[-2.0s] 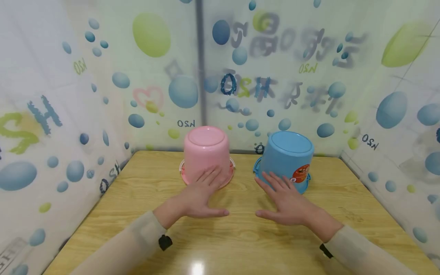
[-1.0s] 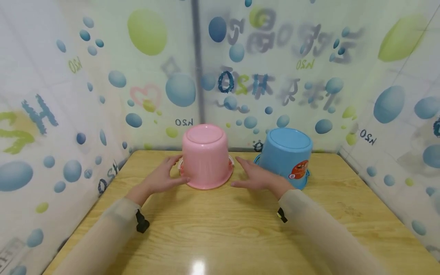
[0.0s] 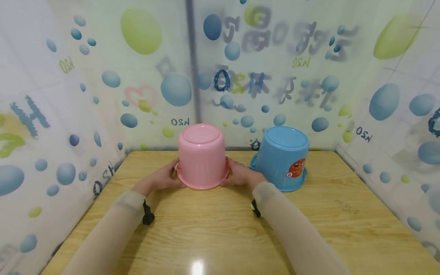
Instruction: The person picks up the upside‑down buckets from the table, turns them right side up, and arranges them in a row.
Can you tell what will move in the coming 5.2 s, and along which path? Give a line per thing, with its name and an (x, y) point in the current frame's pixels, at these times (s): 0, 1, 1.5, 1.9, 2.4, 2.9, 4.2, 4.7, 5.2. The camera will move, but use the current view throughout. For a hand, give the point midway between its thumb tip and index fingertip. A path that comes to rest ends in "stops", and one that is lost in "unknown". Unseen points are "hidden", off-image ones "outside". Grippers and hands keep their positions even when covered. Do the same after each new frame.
pink plastic bucket: (202, 157) (203, 146) (202, 138) (203, 135) (203, 146) (202, 149) stops
left hand: (181, 170) (177, 161) (174, 155) (172, 150) (174, 151) (171, 148) (170, 140) (171, 137) (168, 136)
right hand: (218, 168) (220, 159) (221, 156) (225, 151) (226, 148) (225, 146) (221, 136) (221, 133) (222, 132)

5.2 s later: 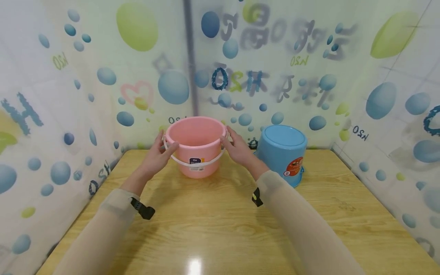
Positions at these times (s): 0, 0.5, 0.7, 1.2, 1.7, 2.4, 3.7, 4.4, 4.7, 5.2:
blue plastic bucket: (281, 156) (281, 156) (281, 156) (281, 156) (281, 156) (281, 156) (277, 156) (276, 148) (276, 146) (277, 140)
left hand: (165, 134) (175, 131) (189, 135) (228, 164) (248, 181) (251, 171) (250, 165) (248, 158) (247, 155) (248, 148)
right hand: (220, 130) (232, 136) (242, 144) (266, 165) (284, 176) (302, 174) (289, 172) (293, 164) (295, 162) (297, 158)

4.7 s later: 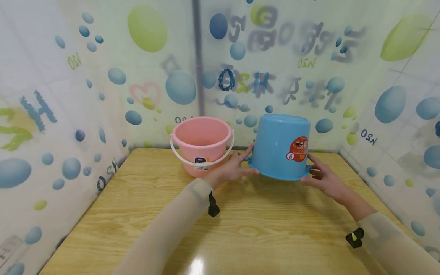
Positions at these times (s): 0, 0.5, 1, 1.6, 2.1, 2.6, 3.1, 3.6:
blue plastic bucket: (281, 147) (282, 142) (281, 138) (279, 148) (279, 151) (279, 149) (279, 153) (278, 157)
left hand: (252, 156) (253, 149) (253, 142) (252, 143) (250, 142) (250, 145) (253, 142) (253, 140)
right hand: (300, 164) (303, 160) (303, 156) (304, 150) (305, 151) (305, 153) (306, 149) (306, 147)

